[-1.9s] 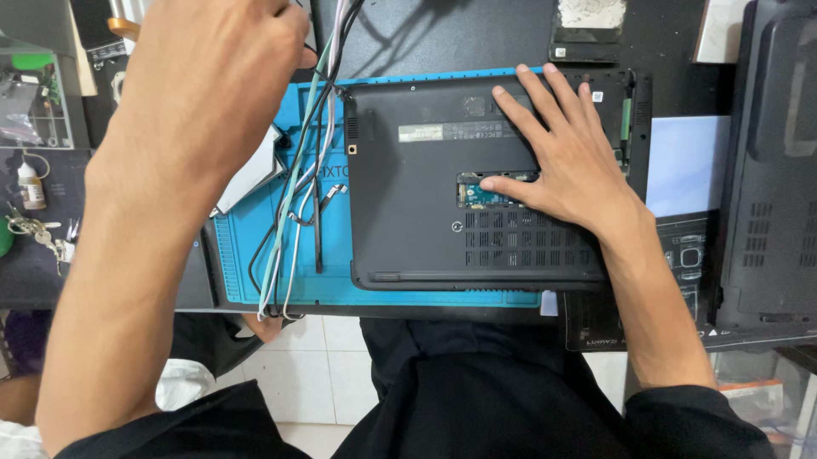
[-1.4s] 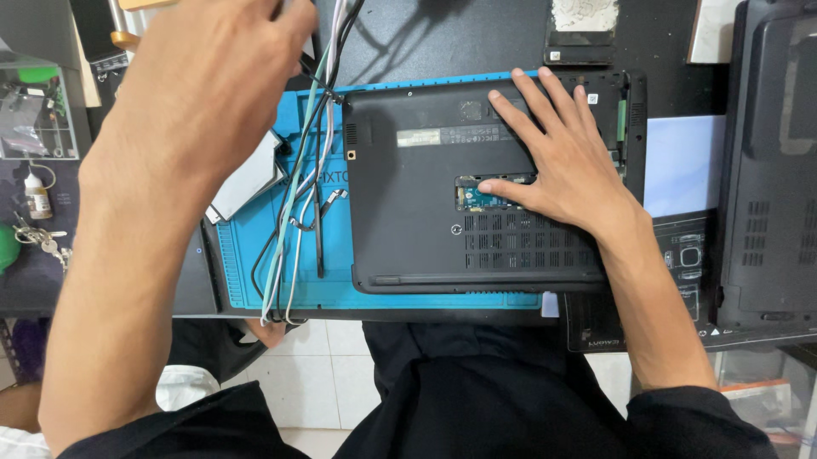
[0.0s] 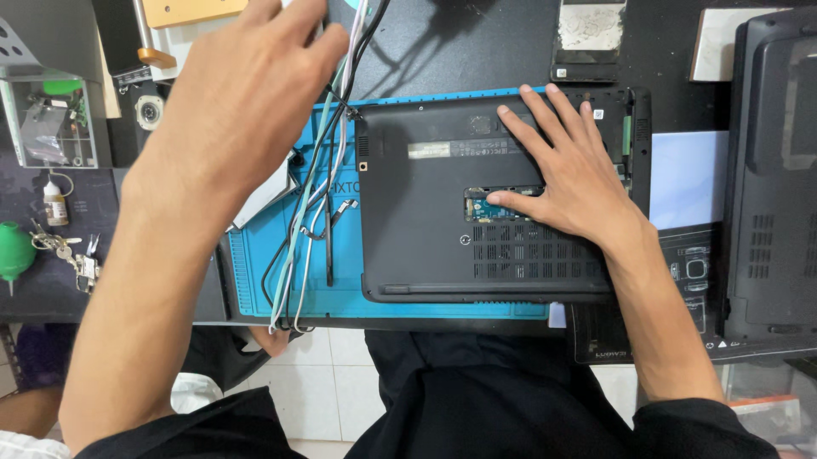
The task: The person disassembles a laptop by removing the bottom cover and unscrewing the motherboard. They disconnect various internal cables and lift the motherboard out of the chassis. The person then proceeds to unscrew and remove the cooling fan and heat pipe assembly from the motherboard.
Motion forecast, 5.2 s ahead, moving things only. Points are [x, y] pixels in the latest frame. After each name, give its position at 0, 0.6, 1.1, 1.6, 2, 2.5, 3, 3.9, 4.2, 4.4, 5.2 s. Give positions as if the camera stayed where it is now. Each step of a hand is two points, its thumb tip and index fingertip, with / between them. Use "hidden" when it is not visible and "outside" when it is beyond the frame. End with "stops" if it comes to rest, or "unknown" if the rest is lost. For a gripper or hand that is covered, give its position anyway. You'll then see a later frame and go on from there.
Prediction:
black-handled screwdriver: [326, 86] [325, 85] [324, 85] [329, 94] [331, 100] [322, 112] [315, 102] [319, 97] [309, 90] [311, 93] [461, 127]
left hand: [312, 73]/[310, 57] [315, 77]/[305, 59] [324, 67]/[300, 57] [313, 77]/[302, 68] [300, 91]/[305, 77] [319, 115]/[291, 106] [312, 100]/[278, 97] [327, 84]/[289, 70] [309, 81]/[280, 52] [303, 84]/[276, 69] [448, 134]/[423, 118]
right hand: [488, 211]/[505, 111] [487, 210]/[504, 110] [486, 209]/[503, 111] [488, 210]/[504, 111] [490, 208]/[505, 112] [501, 203]/[505, 133] [505, 205]/[504, 145] [509, 202]/[505, 145] [508, 202]/[504, 145] [507, 203]/[505, 146] [550, 165]/[537, 146]

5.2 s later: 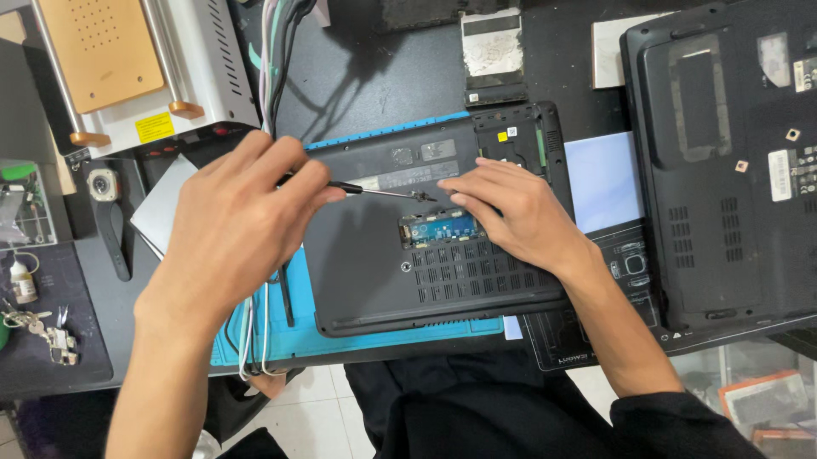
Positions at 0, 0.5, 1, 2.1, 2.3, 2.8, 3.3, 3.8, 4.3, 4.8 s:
black-handled screwdriver: [347, 187] [375, 117] [420, 103] hidden hidden hidden hidden [419, 112] [404, 129] [317, 127]
left hand: [336, 195]/[308, 186] [366, 130]/[341, 122] [390, 108]/[401, 92] [446, 94]/[449, 80] [402, 89]/[427, 51] [412, 95]/[416, 80] [401, 107]/[424, 83] [412, 110]/[394, 92] [395, 133]/[371, 118] [298, 124]/[289, 119]
right hand: [456, 198]/[443, 182] [460, 213]/[464, 110] [461, 226]/[468, 110] [458, 221]/[466, 110] [459, 220]/[466, 107] [459, 221]/[467, 111] [461, 221]/[470, 111] [471, 162]/[476, 130] [480, 149]/[470, 133] [457, 222]/[448, 128]

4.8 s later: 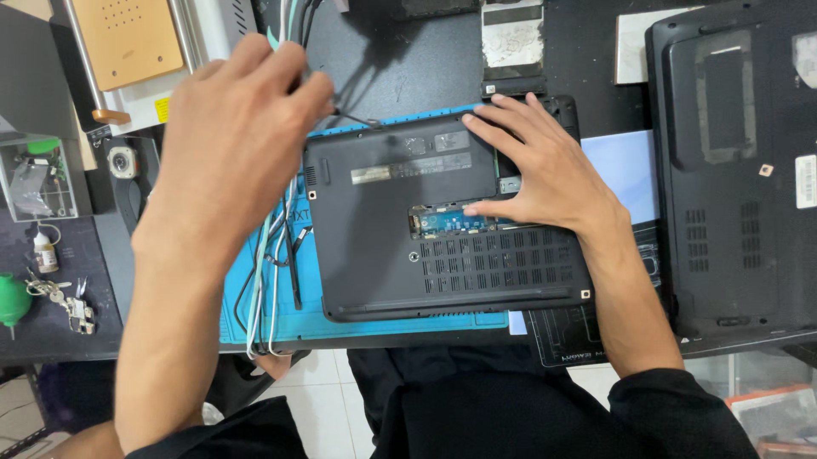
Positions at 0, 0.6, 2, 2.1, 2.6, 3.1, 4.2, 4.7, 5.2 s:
black-handled screwdriver: [333, 111] [311, 117] [319, 119] [321, 119] [319, 120] [316, 124] [305, 126] [411, 165] [404, 176]
left hand: [314, 107]/[305, 101] [288, 122]/[292, 106] [328, 103]/[294, 103] [301, 107]/[309, 86] [319, 123]/[301, 97] [295, 112]/[303, 91] [293, 122]/[267, 119] [383, 164]/[362, 154] [381, 170]/[364, 161]
right hand: [468, 216]/[465, 119] [467, 218]/[461, 123] [467, 217]/[462, 127] [467, 217]/[462, 127] [467, 216]/[462, 125] [467, 218]/[464, 127] [472, 196]/[473, 128] [487, 172]/[488, 161] [489, 172]/[466, 144]

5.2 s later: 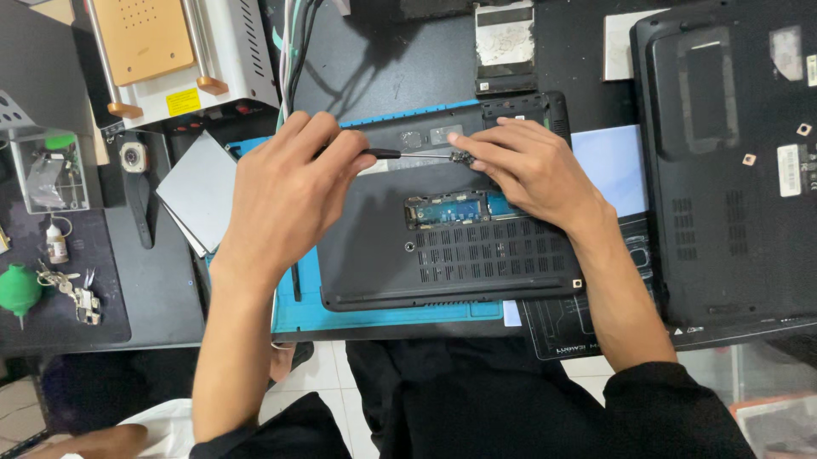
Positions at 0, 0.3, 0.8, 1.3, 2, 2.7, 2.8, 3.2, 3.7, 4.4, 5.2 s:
black-handled screwdriver: [382, 153] [277, 201] [297, 278] [303, 274] hidden hidden hidden [304, 268] stops
black laptop bottom cover with cutouts: [443, 198] [443, 198] [443, 198] [436, 210] [443, 217] [295, 252] [267, 258] [232, 281] [198, 279] [183, 275] [183, 275]
left hand: [370, 159]/[354, 150] [259, 220]/[254, 224] [297, 297]/[294, 301] [302, 289]/[295, 298] [314, 298]/[291, 270] [190, 361]/[195, 342] [176, 377]/[182, 359] [189, 400]/[192, 385] [194, 390]/[194, 377] [224, 353]/[215, 349] [329, 299]/[320, 292]
right hand: [476, 165]/[453, 137] [464, 187]/[463, 127] [446, 299]/[429, 211] [447, 320]/[401, 230] [444, 342]/[401, 256] [411, 272]/[396, 211] [412, 265]/[402, 203] [321, 281]/[312, 227] [371, 300]/[349, 256] [408, 308]/[394, 274] [411, 312]/[395, 277]

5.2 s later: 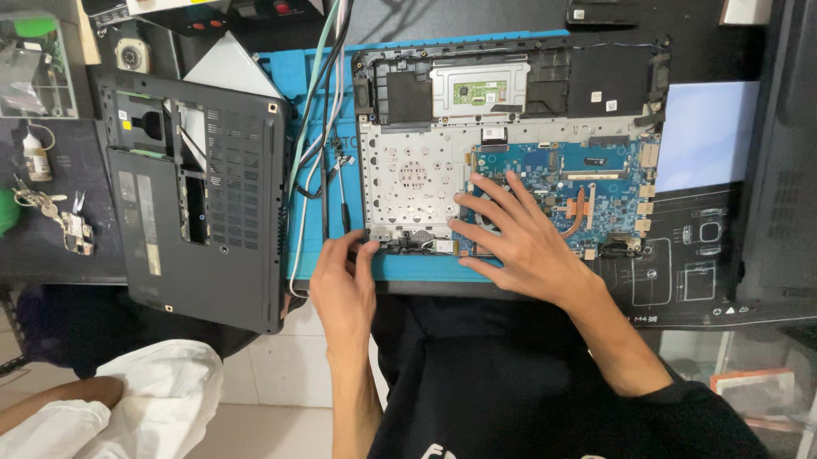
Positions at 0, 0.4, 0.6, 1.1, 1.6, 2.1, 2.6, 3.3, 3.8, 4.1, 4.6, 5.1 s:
left hand: [372, 240]/[360, 232] [372, 240]/[358, 238] [378, 244]/[363, 234] [381, 234]/[366, 241] [385, 226]/[364, 243] stops
right hand: [464, 263]/[452, 224] [463, 261]/[453, 223] [463, 261]/[453, 223] [465, 261]/[454, 223] [463, 260]/[454, 224] [464, 261]/[455, 225] [463, 261]/[456, 223] [670, 214]/[665, 191] [626, 244]/[643, 207] stops

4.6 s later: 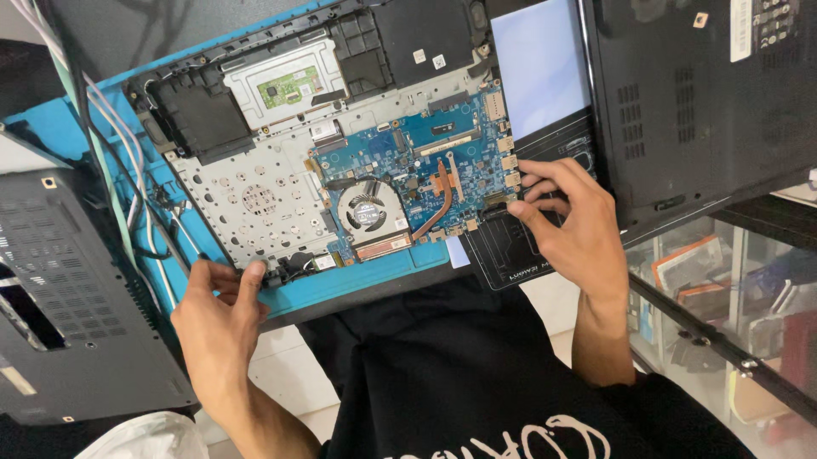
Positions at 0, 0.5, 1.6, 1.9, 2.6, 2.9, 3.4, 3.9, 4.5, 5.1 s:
left hand: [260, 263]/[239, 281] [259, 262]/[239, 281] [258, 262]/[237, 281] [258, 261]/[237, 280] [505, 224]/[493, 195] [504, 213]/[490, 203] [503, 206]/[488, 203] [504, 204]/[489, 194] [495, 201]/[491, 195] [489, 190]/[493, 185]
right hand: [510, 205]/[518, 161] [511, 203]/[518, 162] [519, 201]/[519, 166] [517, 199]/[520, 163] [514, 202]/[517, 187] [515, 205]/[519, 197] [513, 199]/[519, 194] [514, 197]/[548, 191] [514, 194]/[540, 185] [515, 193]/[523, 180]

